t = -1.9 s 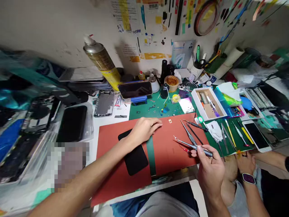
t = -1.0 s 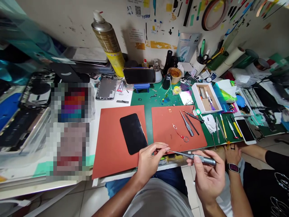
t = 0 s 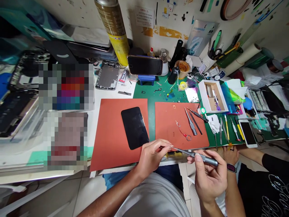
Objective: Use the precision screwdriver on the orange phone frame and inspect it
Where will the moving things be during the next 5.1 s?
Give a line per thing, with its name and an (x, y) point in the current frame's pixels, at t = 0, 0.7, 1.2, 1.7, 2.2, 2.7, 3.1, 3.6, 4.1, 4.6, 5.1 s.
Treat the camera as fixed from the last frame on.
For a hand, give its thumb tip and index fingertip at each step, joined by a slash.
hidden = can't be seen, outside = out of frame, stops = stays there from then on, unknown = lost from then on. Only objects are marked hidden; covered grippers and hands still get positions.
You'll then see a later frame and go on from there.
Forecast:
orange-framed smartphone: (135, 127) (135, 127) (135, 127) (135, 127) (135, 127) (136, 128) (133, 129) (130, 122) (130, 118) (127, 137) (136, 141)
gray precision screwdriver: (197, 156) (198, 158) (198, 157) (198, 157) (198, 151) (194, 146) (194, 147) (193, 146) (194, 145) (199, 150) (197, 157)
left hand: (170, 146)/(172, 150) (171, 146)/(171, 150) (171, 146)/(172, 150) (170, 148)/(174, 152) (175, 156)/(173, 142) (136, 146)/(147, 132) (134, 147)/(143, 138) (139, 139)/(133, 135) (141, 122)/(133, 123) (136, 138)/(131, 137) (146, 142)/(139, 139)
right hand: (196, 157)/(208, 152) (196, 158)/(208, 154) (196, 158)/(207, 154) (194, 159)/(206, 151) (200, 149)/(207, 144) (198, 144)/(202, 140) (196, 146)/(201, 141) (196, 144)/(201, 139) (196, 144)/(202, 138) (206, 150)/(213, 140) (195, 157)/(211, 148)

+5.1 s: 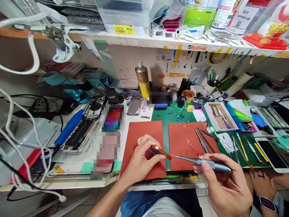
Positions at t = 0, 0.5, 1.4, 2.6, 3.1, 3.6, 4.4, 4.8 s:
right hand: (202, 164)/(213, 156) (201, 164)/(212, 156) (202, 169)/(199, 165) (198, 162)/(197, 157) (197, 162)/(197, 156) (197, 161)/(197, 157) (197, 161)/(196, 161) (194, 161)/(195, 158)

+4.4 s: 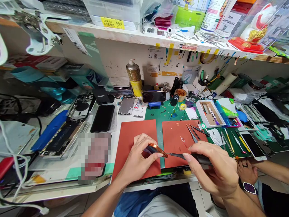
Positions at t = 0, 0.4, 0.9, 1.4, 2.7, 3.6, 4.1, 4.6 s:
orange-framed smartphone: (155, 150) (155, 151) (155, 150) (155, 151) (156, 150) (147, 145) (146, 149) (152, 161)
gray precision screwdriver: (191, 157) (192, 158) (192, 158) (192, 160) (213, 153) (187, 134) (194, 145) (187, 149)
left hand: (163, 152)/(157, 152) (163, 152)/(157, 152) (163, 152)/(157, 151) (163, 152)/(157, 152) (162, 151)/(157, 151) (161, 147)/(161, 144) (150, 149)/(149, 146) (159, 163)/(158, 155)
right hand: (189, 155)/(188, 155) (187, 156)/(187, 153) (190, 157)/(188, 156) (186, 158)/(187, 158) (207, 149)/(211, 141) (189, 132)/(191, 131) (197, 143)/(200, 136) (189, 150)/(193, 140)

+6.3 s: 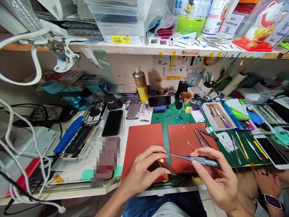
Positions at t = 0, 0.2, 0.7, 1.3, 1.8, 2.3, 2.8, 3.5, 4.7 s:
gray precision screwdriver: (195, 159) (197, 158) (207, 167) (203, 165) (200, 164) (196, 163) stops
left hand: (168, 169)/(169, 159) (167, 169)/(168, 160) (168, 165)/(164, 164) (170, 166)/(165, 164) (170, 165)/(166, 163) (166, 164)/(163, 165) stops
right hand: (195, 163)/(198, 152) (199, 162)/(203, 150) (204, 167)/(210, 156) (201, 165)/(206, 155) (200, 167)/(200, 159) (197, 162)/(195, 157) (196, 163)/(192, 158) (194, 164)/(190, 153) (192, 163)/(189, 154)

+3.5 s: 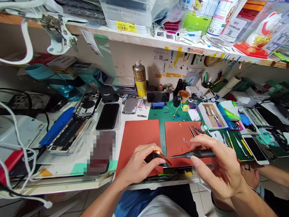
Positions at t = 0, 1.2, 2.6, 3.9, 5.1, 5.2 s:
orange-framed smartphone: (159, 158) (159, 158) (159, 157) (157, 157) (151, 154) (154, 157)
gray precision screwdriver: (193, 155) (194, 155) (195, 158) (205, 156) (213, 117) (213, 117)
left hand: (164, 158)/(161, 159) (164, 158)/(161, 159) (164, 157)/(161, 159) (162, 157)/(160, 159) (151, 155)/(150, 154) (153, 159)/(154, 156)
right hand: (193, 156)/(190, 146) (191, 156)/(190, 147) (190, 157)/(189, 154) (203, 155)/(200, 151) (177, 144)/(179, 135) (160, 170)/(162, 149)

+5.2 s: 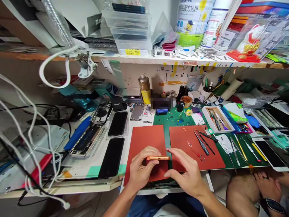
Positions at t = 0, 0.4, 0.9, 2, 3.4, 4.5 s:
orange-framed smartphone: (158, 159) (160, 160) (157, 157) (158, 154) (158, 153) (150, 154)
left hand: (158, 160)/(158, 158) (162, 161)/(163, 159) (157, 158)/(162, 158) (152, 156)/(160, 152) (151, 157)/(159, 150) (146, 158)/(140, 136)
right hand: (164, 171)/(166, 152) (168, 162)/(164, 160) (160, 158)/(160, 159) (164, 154)/(159, 155) (166, 153)/(162, 156) (164, 156)/(160, 157)

